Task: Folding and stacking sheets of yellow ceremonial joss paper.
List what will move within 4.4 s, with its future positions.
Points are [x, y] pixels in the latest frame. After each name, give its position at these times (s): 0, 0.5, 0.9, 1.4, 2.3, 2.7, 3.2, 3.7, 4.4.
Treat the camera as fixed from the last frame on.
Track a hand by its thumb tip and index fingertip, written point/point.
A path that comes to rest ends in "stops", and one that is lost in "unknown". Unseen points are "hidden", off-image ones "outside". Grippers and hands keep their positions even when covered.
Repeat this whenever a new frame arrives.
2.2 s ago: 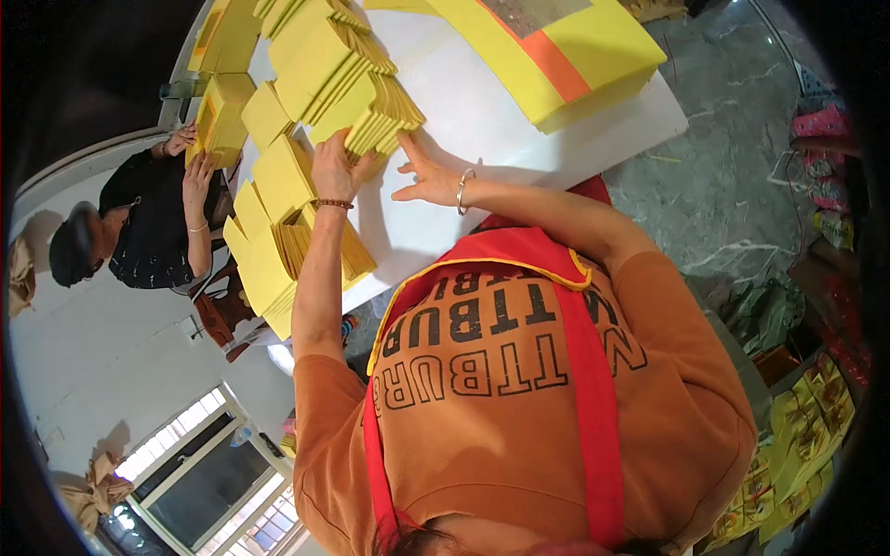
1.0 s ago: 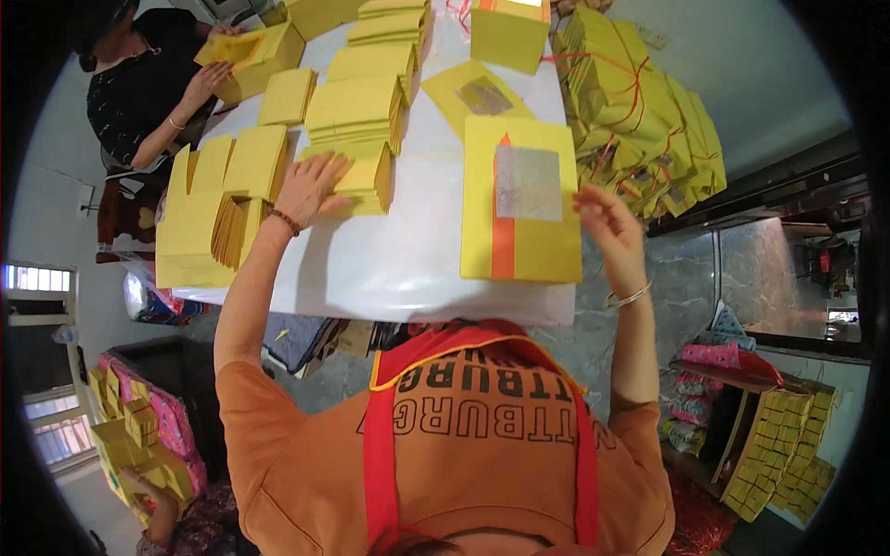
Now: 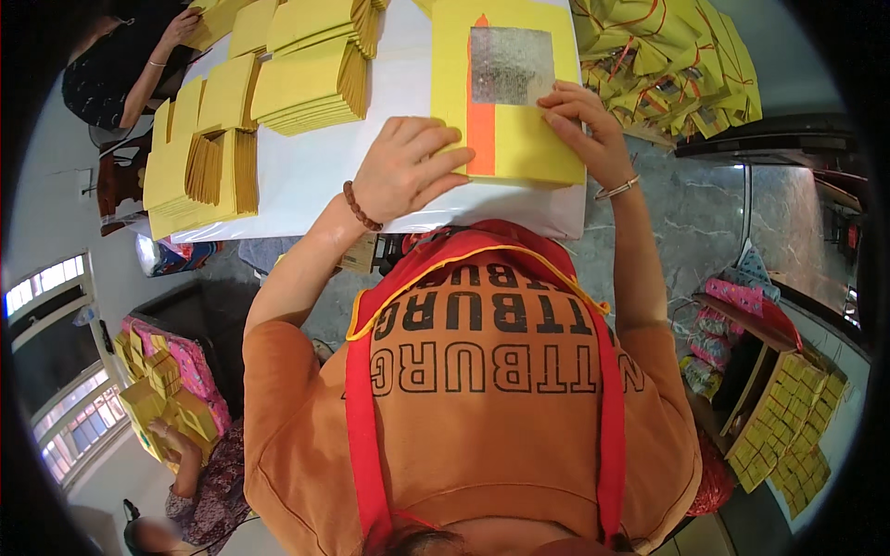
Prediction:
left hand: [461, 181]/[467, 153] [409, 80]/[416, 62] [428, 80]/[424, 59] [462, 174]/[474, 144] [461, 129]/[453, 135] [454, 127]/[451, 137] [453, 125]/[452, 134] [458, 117]/[457, 124] [455, 160]/[471, 138]
right hand: [555, 123]/[551, 115] [606, 108]/[585, 70] [596, 116]/[571, 71] [554, 146]/[543, 133] [546, 148]/[543, 119] [544, 151]/[543, 113] [543, 154]/[545, 104] [548, 147]/[554, 94] [551, 149]/[547, 105]

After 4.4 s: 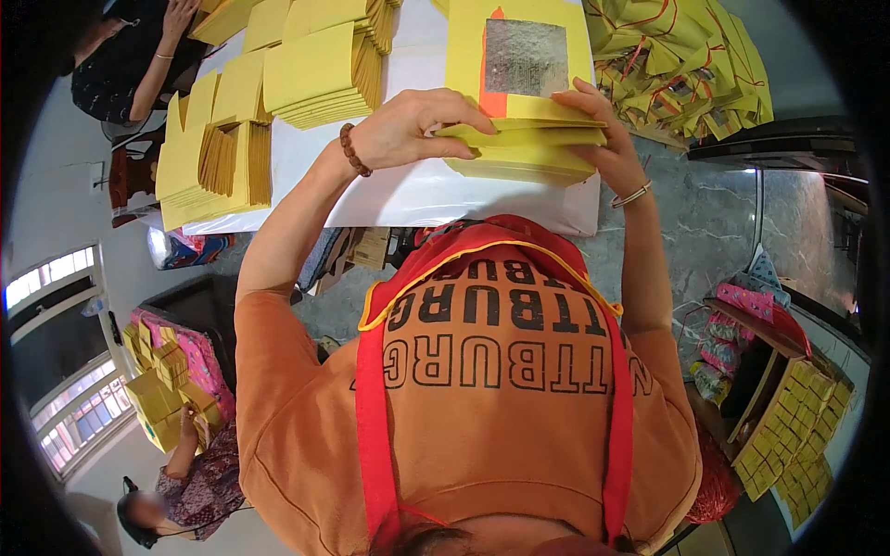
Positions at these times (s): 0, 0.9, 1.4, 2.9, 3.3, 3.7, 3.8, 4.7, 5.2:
left hand: [469, 150]/[486, 129] [477, 123]/[503, 111] [474, 160]/[509, 115] [481, 117]/[484, 122] [481, 120]/[479, 125] [474, 123]/[475, 126] [474, 122]/[475, 126] [479, 123]/[486, 117] [485, 133]/[499, 118]
right hand: [565, 143]/[561, 98] [571, 106]/[564, 89] [566, 91]/[558, 85] [565, 107]/[559, 85] [575, 126]/[587, 93] [584, 135]/[592, 91] [594, 137]/[591, 98] [576, 126]/[578, 102] [575, 119]/[580, 108]

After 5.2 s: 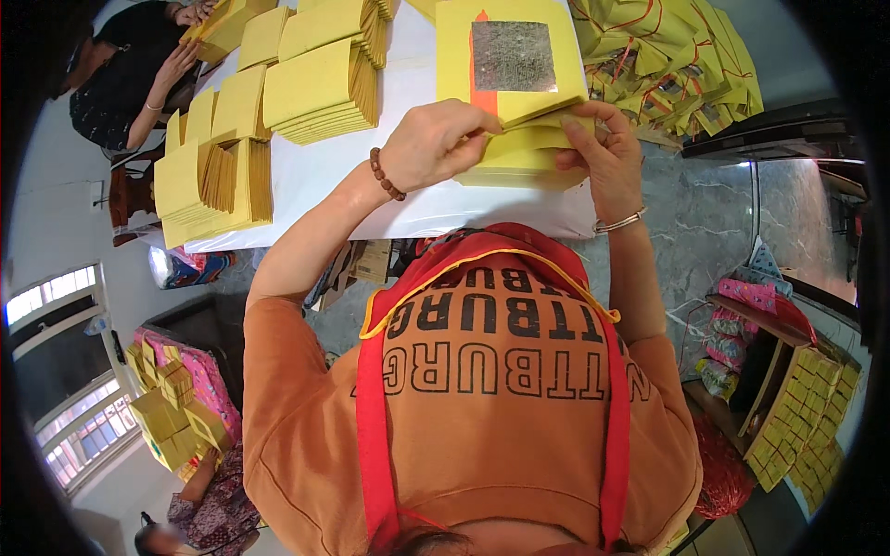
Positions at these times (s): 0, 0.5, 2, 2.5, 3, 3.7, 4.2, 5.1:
left hand: [482, 142]/[495, 126] [466, 112]/[484, 110] [484, 173]/[517, 128] [483, 116]/[513, 100] [478, 172]/[518, 126] [472, 127]/[498, 115] [477, 170]/[509, 127] [457, 108]/[459, 99]
right hand: [568, 124]/[572, 113] [568, 134]/[574, 104] [584, 135]/[583, 116] [612, 118]/[603, 103] [600, 122]/[592, 108] [579, 122]/[588, 92] [584, 105]/[585, 87] [579, 114]/[583, 91]

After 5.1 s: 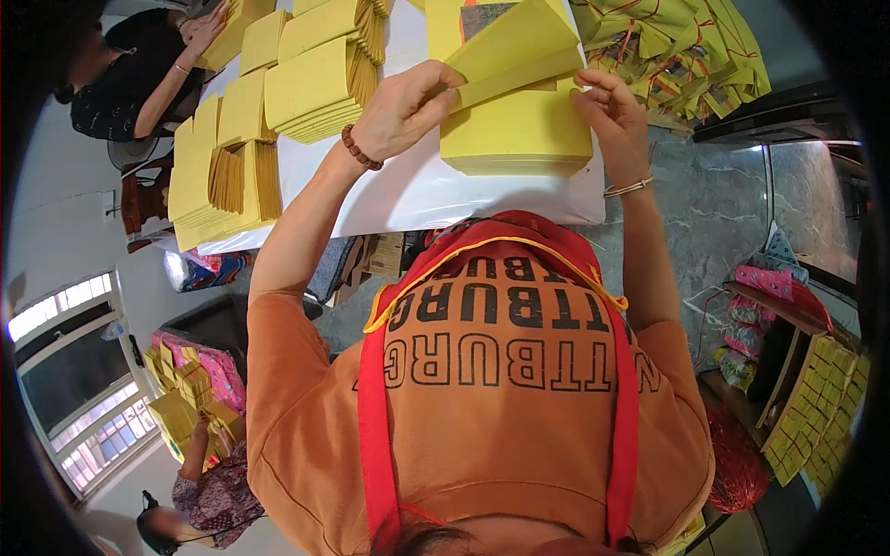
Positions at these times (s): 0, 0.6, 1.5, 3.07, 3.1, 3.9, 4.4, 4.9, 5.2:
left hand: [452, 97]/[455, 88] [478, 132]/[491, 117] [477, 122]/[493, 71] [415, 56]/[409, 22] [410, 52]/[405, 20] [441, 73]/[438, 44] [442, 78]/[442, 50] [447, 89]/[452, 53] [451, 94]/[455, 55]
right hand: [579, 96]/[580, 72] [613, 78]/[584, 76] [592, 97]/[587, 70] [580, 107]/[574, 85] [579, 107]/[573, 85] [587, 102]/[576, 89] [590, 95]/[575, 98] [585, 99]/[577, 104] [585, 100]/[575, 105]

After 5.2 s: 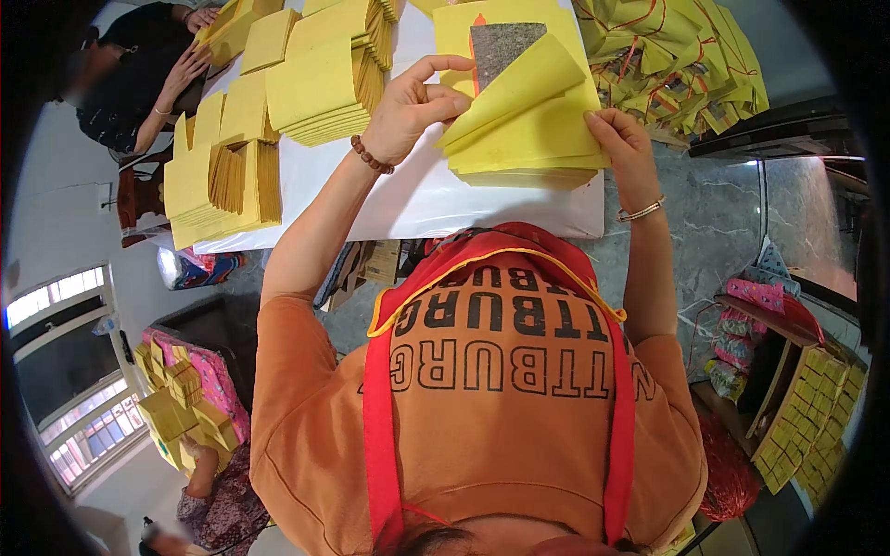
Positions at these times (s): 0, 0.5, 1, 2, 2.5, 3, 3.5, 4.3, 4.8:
stack of yellow joss paper sheets with silver foil and orange stripe: [517, 86] [517, 89] [516, 84] [518, 81] [510, 86] [474, 81] [479, 86] [503, 83] [510, 80]
left hand: [463, 105]/[468, 66] [466, 113]/[477, 75] [473, 112]/[486, 86] [466, 112]/[461, 108] [465, 82]/[478, 84] [413, 59]/[424, 36] [372, 58]/[386, 36] [473, 39]/[488, 41] [482, 46]/[495, 54]
right hand: [592, 117]/[582, 122] [595, 117]/[582, 120] [597, 117]/[585, 123] [596, 117]/[589, 113] [547, 99]/[543, 97] [491, 104]/[488, 98] [584, 107]/[581, 100] [519, 72]/[514, 46] [554, 53]/[525, 44]

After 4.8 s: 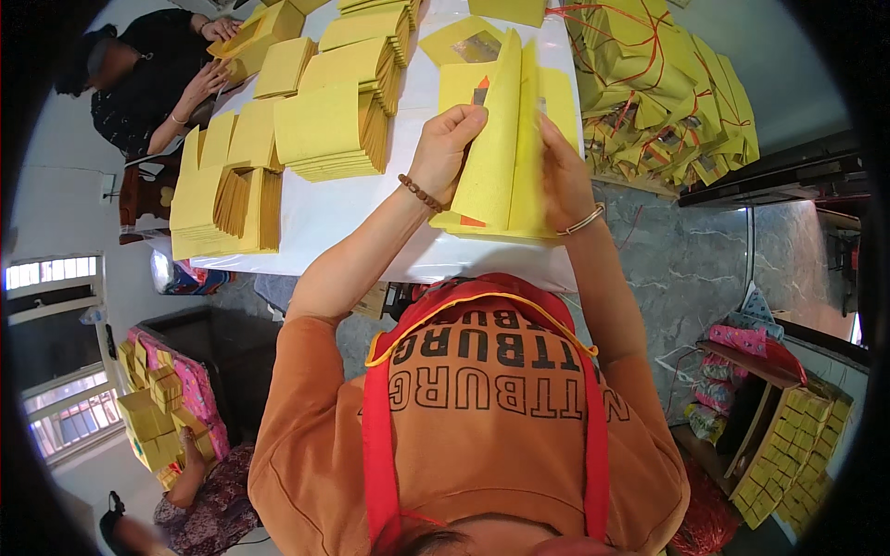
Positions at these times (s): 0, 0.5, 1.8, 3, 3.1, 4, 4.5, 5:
left hand: [481, 110]/[492, 118] [479, 114]/[488, 120] [494, 115]/[505, 120] [512, 122]/[523, 129] [512, 122]/[523, 129] [501, 122]/[512, 128] [507, 120]/[516, 128] [510, 124]/[518, 132]
right hand: [547, 120]/[521, 108] [554, 128]/[547, 104] [552, 133]/[553, 104] [543, 135]/[533, 122] [544, 134]/[533, 123] [549, 135]/[544, 129] [540, 140]/[534, 129] [543, 137]/[537, 132]

